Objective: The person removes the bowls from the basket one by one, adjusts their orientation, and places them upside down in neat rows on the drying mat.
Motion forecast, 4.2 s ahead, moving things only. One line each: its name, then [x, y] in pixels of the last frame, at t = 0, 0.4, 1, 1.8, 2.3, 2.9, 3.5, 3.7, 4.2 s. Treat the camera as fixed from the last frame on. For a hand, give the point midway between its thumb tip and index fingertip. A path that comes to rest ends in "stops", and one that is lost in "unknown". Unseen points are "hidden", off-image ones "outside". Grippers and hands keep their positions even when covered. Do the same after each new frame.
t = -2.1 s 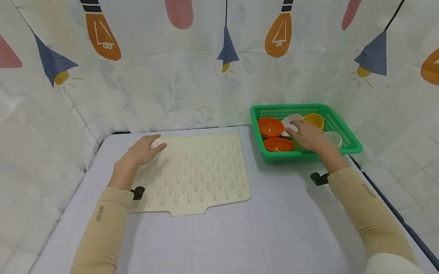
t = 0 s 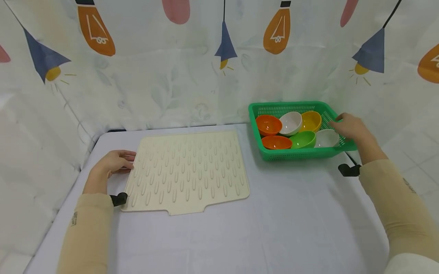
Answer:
white bowl: [327, 139] [327, 139] [329, 137] [332, 133] [333, 124] [307, 117] [276, 120] [266, 126] [245, 141]

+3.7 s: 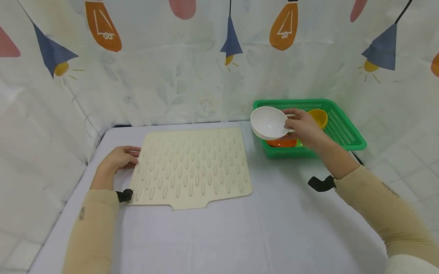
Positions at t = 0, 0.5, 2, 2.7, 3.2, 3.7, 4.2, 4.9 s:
white bowl: [269, 123] [248, 138] [228, 151] [225, 152] [223, 152] [222, 152] [221, 151] [222, 155]
left hand: [130, 156] [130, 157] [176, 140] [201, 146] [202, 149] [201, 149] [203, 154] [208, 165]
right hand: [277, 117] [255, 133] [234, 145] [230, 146] [228, 146] [229, 140] [228, 142] [225, 143]

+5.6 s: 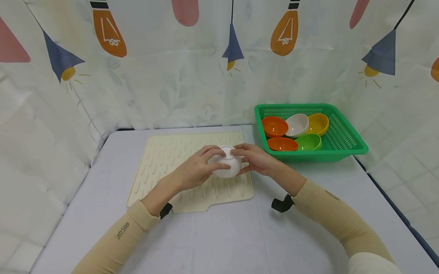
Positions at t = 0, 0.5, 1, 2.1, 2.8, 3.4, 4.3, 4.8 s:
white bowl: [225, 162] [223, 161] [218, 158] [187, 149] [170, 147] stops
left hand: [214, 170] [216, 168] [210, 164] [176, 152] [163, 149] [160, 145] [133, 155] [133, 162]
right hand: [225, 151] [223, 150] [220, 155] [183, 149] [170, 146] [175, 151] [204, 162] [223, 152]

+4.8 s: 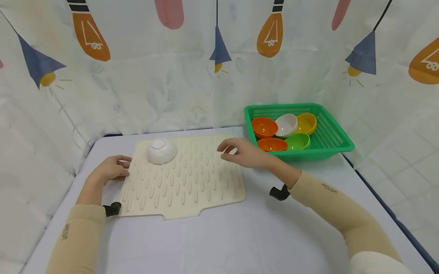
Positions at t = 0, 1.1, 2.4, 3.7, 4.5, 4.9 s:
green bowl: [298, 142] [298, 142] [296, 142] [302, 127] [266, 123] [247, 132]
right hand: [213, 155] [293, 118] [300, 135] [307, 116] [273, 116] [253, 125]

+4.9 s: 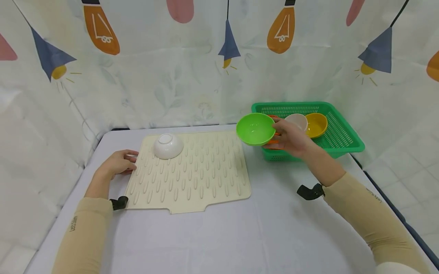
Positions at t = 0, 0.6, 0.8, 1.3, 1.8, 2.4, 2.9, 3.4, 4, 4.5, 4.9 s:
green bowl: [256, 129] [234, 148] [226, 152] [220, 156] [220, 156] [218, 157] [215, 158] [217, 157] [215, 157] [216, 156] [219, 160]
left hand: [128, 162] [127, 162] [127, 162] [129, 158] [159, 156] [190, 153] [194, 154] [195, 155] [196, 156] [203, 166] [206, 169]
right hand: [262, 123] [239, 140] [231, 144] [224, 149] [223, 149] [221, 150] [219, 151] [220, 149] [223, 148] [220, 149] [218, 150]

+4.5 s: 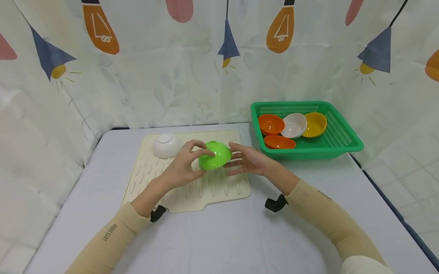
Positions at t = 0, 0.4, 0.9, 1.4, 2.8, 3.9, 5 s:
green bowl: [215, 155] [218, 160] [218, 160] [219, 160] [212, 156] [197, 145] [191, 143]
left hand: [202, 165] [205, 168] [207, 170] [209, 167] [200, 162] [186, 148] [179, 145]
right hand: [220, 148] [217, 150] [216, 154] [217, 153] [212, 154] [194, 145] [186, 142]

